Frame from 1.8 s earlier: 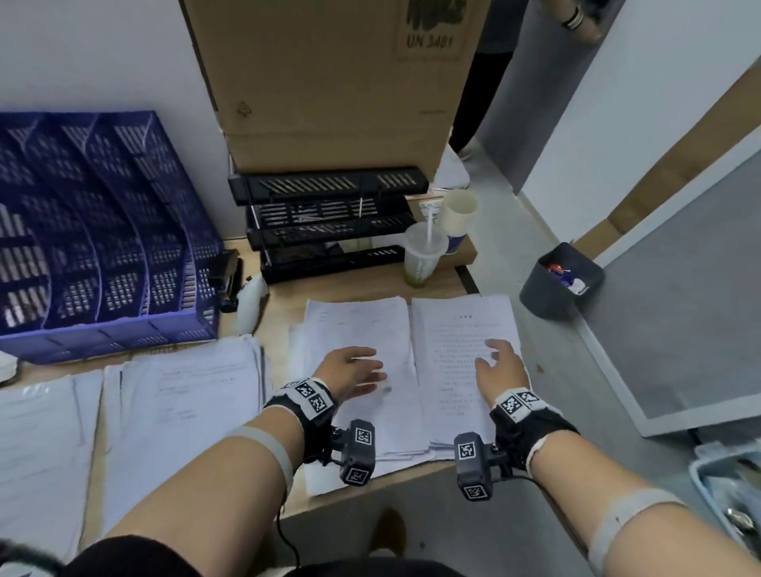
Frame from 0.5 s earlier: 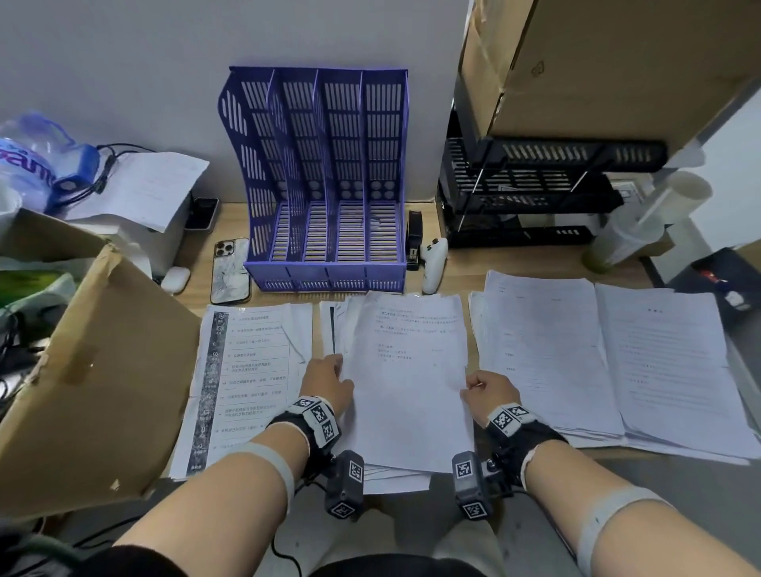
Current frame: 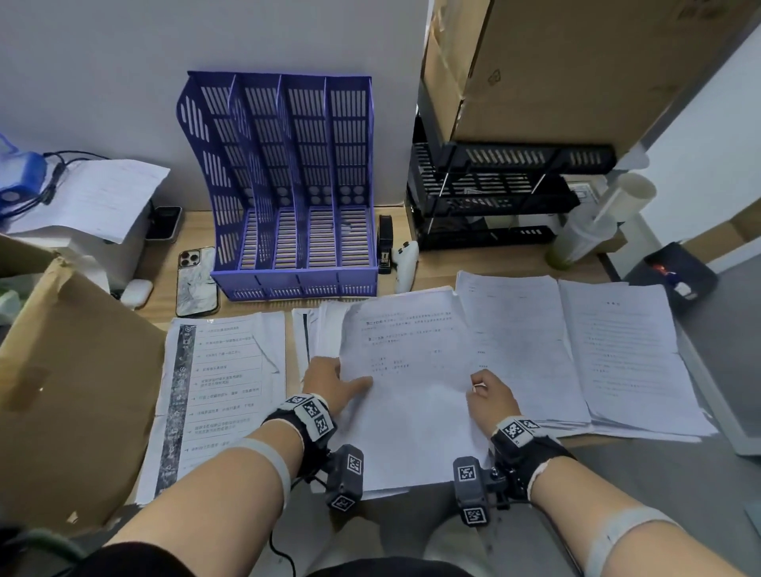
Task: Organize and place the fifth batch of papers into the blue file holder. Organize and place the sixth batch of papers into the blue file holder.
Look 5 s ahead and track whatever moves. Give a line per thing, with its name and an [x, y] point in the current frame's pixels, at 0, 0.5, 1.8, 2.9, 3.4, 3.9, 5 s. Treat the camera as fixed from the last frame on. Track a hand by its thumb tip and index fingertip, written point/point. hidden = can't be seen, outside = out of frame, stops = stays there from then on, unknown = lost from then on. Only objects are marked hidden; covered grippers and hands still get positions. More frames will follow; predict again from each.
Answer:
sparsely printed white document: [410, 387] [498, 351] [632, 350] [632, 350] hidden hidden hidden
white document with paragraphs: [333, 331] [333, 331] [379, 385] [521, 318] [636, 342] [621, 349] [621, 349]
document with black stripe: hidden hidden hidden [368, 361] [368, 361] [368, 361] [400, 385]
left hand: [373, 374]/[355, 381] [468, 326]/[473, 329] [321, 388]/[324, 373] [494, 298]/[485, 297] [606, 331]/[602, 321] [416, 365]/[408, 351] [340, 396]/[328, 380]
right hand: [478, 394]/[468, 390] [559, 395]/[548, 383] [430, 401]/[439, 400] [570, 369]/[566, 356] [730, 377]/[707, 360] [520, 373]/[516, 367] [463, 397]/[454, 394]

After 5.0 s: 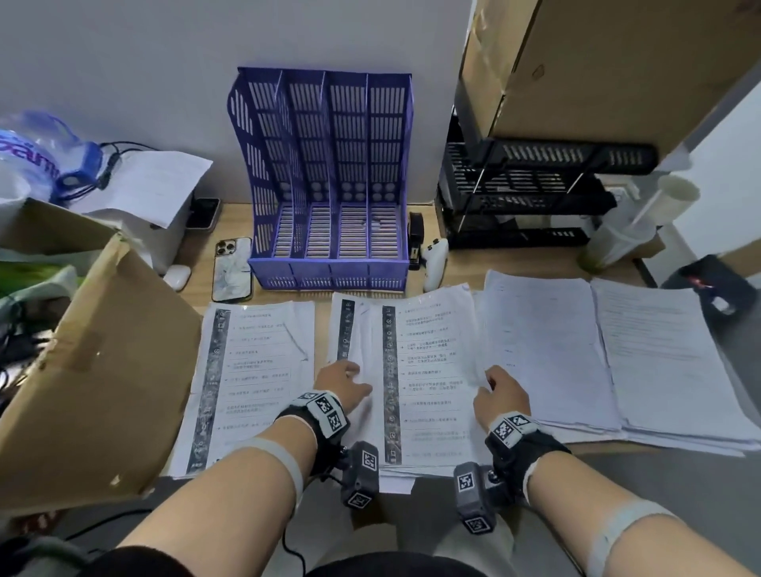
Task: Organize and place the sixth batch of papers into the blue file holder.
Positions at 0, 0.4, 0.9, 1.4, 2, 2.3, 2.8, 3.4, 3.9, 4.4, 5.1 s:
document with black stripe: [428, 378] [457, 363] [334, 363] [239, 381] [239, 381] [239, 381] [239, 381] [239, 381] [239, 381] hidden hidden
document with title page: hidden hidden [412, 353] [412, 353] [437, 384] [471, 351] [569, 336] [548, 343] stops
document with black stripe: [347, 327] [347, 327] [347, 327] [347, 327] [347, 327] [347, 327] [347, 327] [397, 380] [400, 357] [247, 377] [236, 367]
densely printed paper stack: hidden hidden hidden hidden hidden hidden hidden hidden hidden [397, 357] [407, 393]
left hand: [369, 385]/[356, 369] [392, 372]/[372, 358] [287, 369]/[282, 374] [299, 365]/[294, 349] [375, 374]/[375, 374] [395, 340]/[394, 328] [460, 337]/[452, 322] [343, 374]/[338, 367] [348, 356]/[350, 347] [204, 385]/[175, 349] [365, 379]/[341, 368]
right hand: [492, 393]/[483, 390] [519, 376]/[512, 371] [383, 376]/[377, 370] [404, 373]/[403, 358] [471, 398]/[471, 397] [494, 374]/[494, 360] [601, 355]/[614, 344] [444, 399]/[455, 398] [435, 366]/[451, 359] [307, 395]/[302, 377] [440, 395]/[452, 386]

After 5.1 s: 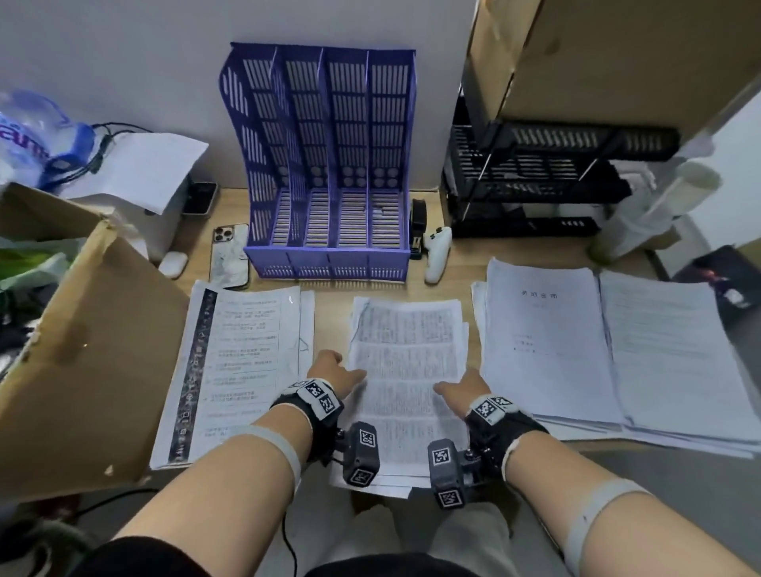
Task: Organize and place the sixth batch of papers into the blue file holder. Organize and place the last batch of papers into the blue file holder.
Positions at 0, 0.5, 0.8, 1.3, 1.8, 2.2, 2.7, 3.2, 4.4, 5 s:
densely printed paper stack: [404, 387] [403, 276] [417, 293] [386, 285] [235, 162] [240, 105] [268, 119] [271, 159] stops
paper stack with black stripe: [238, 374] [238, 374] [238, 374] [238, 374] [238, 374] [238, 374] [238, 374] [238, 374] [276, 338] [315, 268]
left hand: [363, 371]/[339, 360] [366, 284]/[347, 270] [384, 286]/[372, 278] [351, 302]/[349, 298] [215, 231]/[221, 206] [242, 238]/[227, 172] [251, 226]/[253, 189] [252, 239]/[244, 238] [251, 341]/[214, 343] [290, 288]/[284, 279]
right hand: [439, 389]/[452, 380] [461, 297]/[451, 274] [457, 316]/[459, 290] [430, 279]/[429, 271] [151, 175]/[234, 187] [248, 103]/[236, 88] [278, 119]/[270, 124] [300, 200]/[295, 217] [329, 344]/[311, 330] [345, 283]/[354, 257]

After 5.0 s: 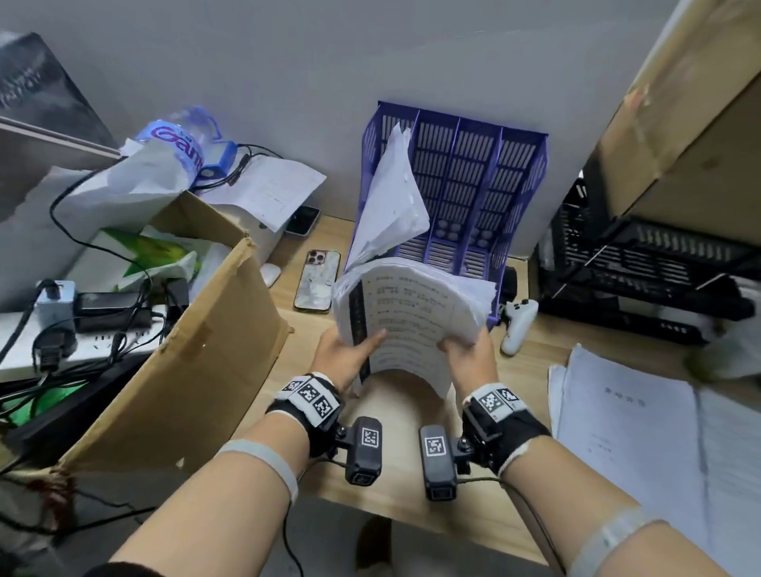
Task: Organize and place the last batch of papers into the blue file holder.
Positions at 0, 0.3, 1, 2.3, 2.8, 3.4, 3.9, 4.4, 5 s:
paper stack with black stripe: [410, 319] [433, 285] [502, 224] [437, 205] [437, 218] stops
paper stack with title page: [627, 440] [627, 440] [627, 440] [627, 440] [627, 440] [622, 444] [621, 360] [582, 370] [624, 259]
left hand: [384, 334]/[378, 322] [385, 304]/[385, 308] [424, 282]/[421, 265] [383, 286]/[390, 271] [526, 393]/[533, 387] [587, 431]/[562, 429] [555, 363]/[557, 335] [546, 378]/[525, 357] [507, 304]/[545, 272]
right hand: [437, 342]/[448, 316] [418, 327]/[459, 323] [492, 251]/[483, 261] [436, 250]/[429, 259] [596, 425]/[591, 435] [669, 489]/[671, 483] [647, 396]/[654, 388] [606, 401]/[612, 392] [495, 293]/[500, 292]

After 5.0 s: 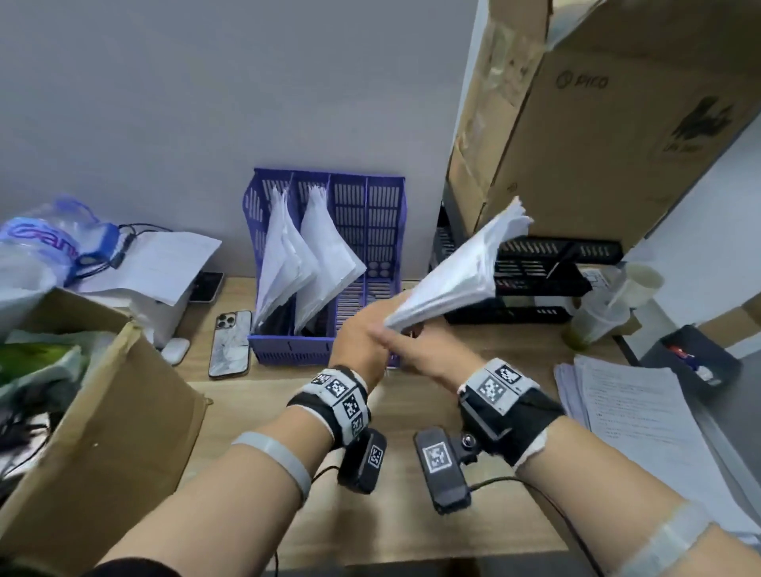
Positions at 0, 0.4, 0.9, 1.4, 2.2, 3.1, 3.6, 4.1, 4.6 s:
paper stack with black stripe: [327, 262] [327, 262] [308, 240] [316, 246] [324, 259] stops
paper stack with title page: [464, 271] [421, 268] [372, 261] [373, 241] [366, 259] [369, 276] stops
paper stack with paragraphs: [648, 434] [648, 434] [648, 434] [648, 434] [648, 434] [649, 439] [635, 438] [592, 411] [531, 354]
left hand: [394, 327]/[415, 293] [386, 335]/[386, 316] [336, 307]/[312, 275] [346, 270]/[351, 273] [344, 303]/[349, 312] [575, 411]/[586, 425] [603, 419]/[580, 424] [550, 413]/[552, 390] [508, 374]/[492, 356]
right hand: [368, 322]/[379, 318] [402, 305]/[398, 324] [373, 297]/[377, 299] [369, 279]/[363, 274] [373, 298]/[370, 305] [689, 475]/[688, 466] [690, 476]/[690, 481] [633, 443]/[645, 432] [564, 386]/[563, 372]

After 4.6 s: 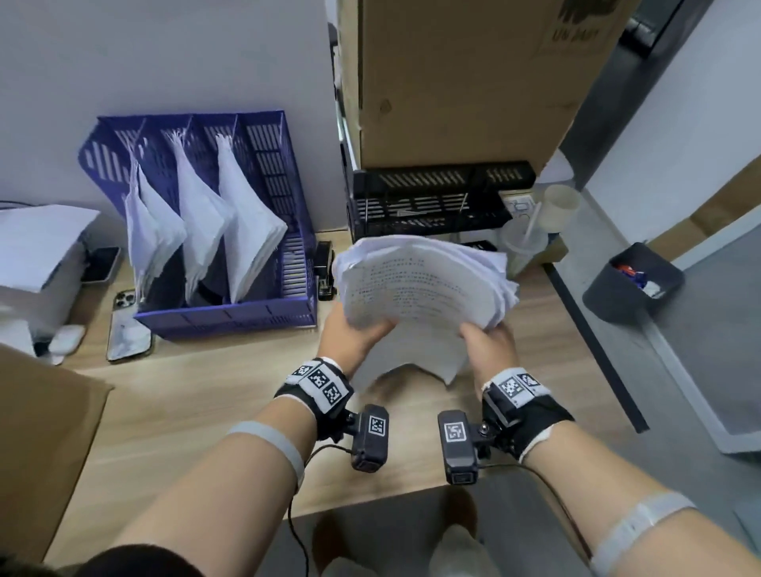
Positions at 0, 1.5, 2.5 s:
paper stack with title page: [250, 224] [250, 224] [222, 204]
paper stack with paragraphs: [422, 297] [283, 226] [249, 145]
left hand: [397, 322]/[384, 304] [288, 293]/[298, 273] [267, 218]/[266, 209]
right hand: [457, 327]/[460, 312] [304, 277]/[310, 305] [277, 217]/[273, 221]

